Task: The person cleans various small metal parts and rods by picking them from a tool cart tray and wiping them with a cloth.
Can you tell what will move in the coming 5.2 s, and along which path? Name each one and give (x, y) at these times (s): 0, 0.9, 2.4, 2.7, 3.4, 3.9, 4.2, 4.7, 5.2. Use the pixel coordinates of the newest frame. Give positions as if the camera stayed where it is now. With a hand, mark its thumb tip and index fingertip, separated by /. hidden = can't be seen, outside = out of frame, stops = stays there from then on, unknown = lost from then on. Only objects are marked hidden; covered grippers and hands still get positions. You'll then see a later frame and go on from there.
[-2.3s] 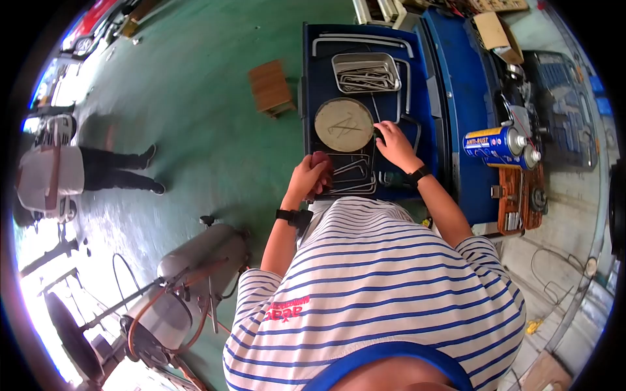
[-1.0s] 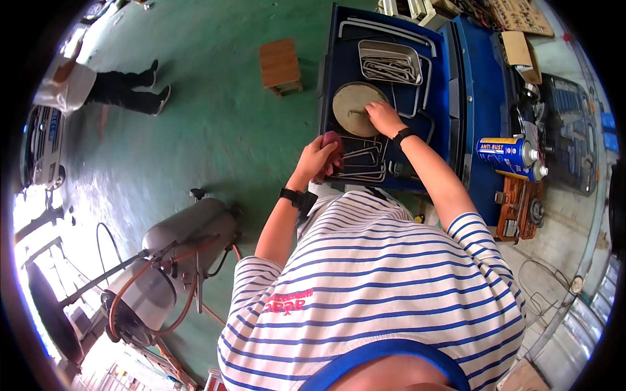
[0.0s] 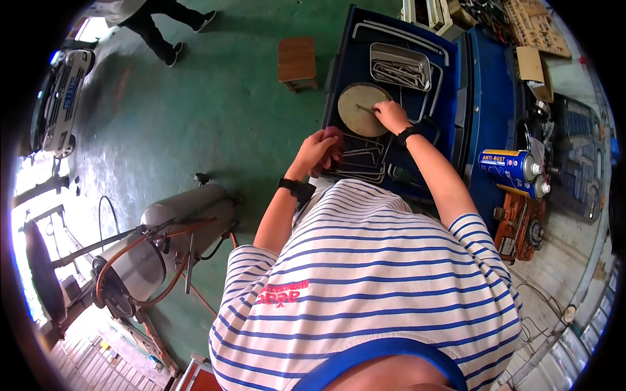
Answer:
maroon cloth: (332, 148) (331, 149) (357, 138) (358, 138) (361, 111) (359, 110) (358, 110) (359, 116) (361, 119)
bunch of small metal hex keys: (367, 109) (369, 107) (374, 135) (371, 137) (369, 123) (369, 126) (372, 123) (374, 118) (387, 113)
left hand: (334, 138)/(335, 140) (334, 138)/(335, 138) (367, 112)/(378, 114) (368, 114)/(377, 112) (362, 105)/(364, 100) (370, 114)/(366, 100) (371, 118)/(363, 99) (378, 123)/(367, 101) (372, 127)/(370, 113)
right hand: (376, 111)/(374, 110) (379, 111)/(378, 112) (381, 133)/(378, 125) (382, 136)/(377, 128) (374, 126)/(371, 117) (369, 130)/(367, 122) (374, 125)/(369, 118) (375, 125)/(369, 117) (386, 119)/(379, 112)

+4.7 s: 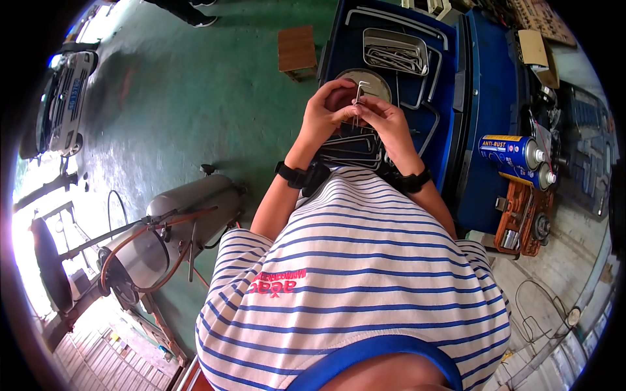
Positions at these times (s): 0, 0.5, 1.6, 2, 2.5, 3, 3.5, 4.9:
maroon cloth: (340, 100) (345, 103) (355, 108) (354, 115) (357, 130) (346, 105) (356, 122) (386, 153)
bunch of small metal hex keys: (358, 102) (373, 96) (367, 97) (364, 96) (370, 98) (377, 100) (362, 97) (362, 97)
left hand: (360, 106)/(349, 85) (356, 111)/(355, 97) (360, 100)/(367, 96) (359, 107)/(361, 107) (366, 118)/(366, 112) (348, 105)/(350, 84) (359, 115)/(364, 109) (366, 142)/(367, 131)
right hand: (359, 108)/(353, 101) (371, 102)/(365, 96) (369, 106)/(370, 98) (370, 107)/(372, 85) (368, 110)/(362, 104) (391, 96)/(387, 92) (373, 115)/(369, 113) (400, 151)/(405, 146)

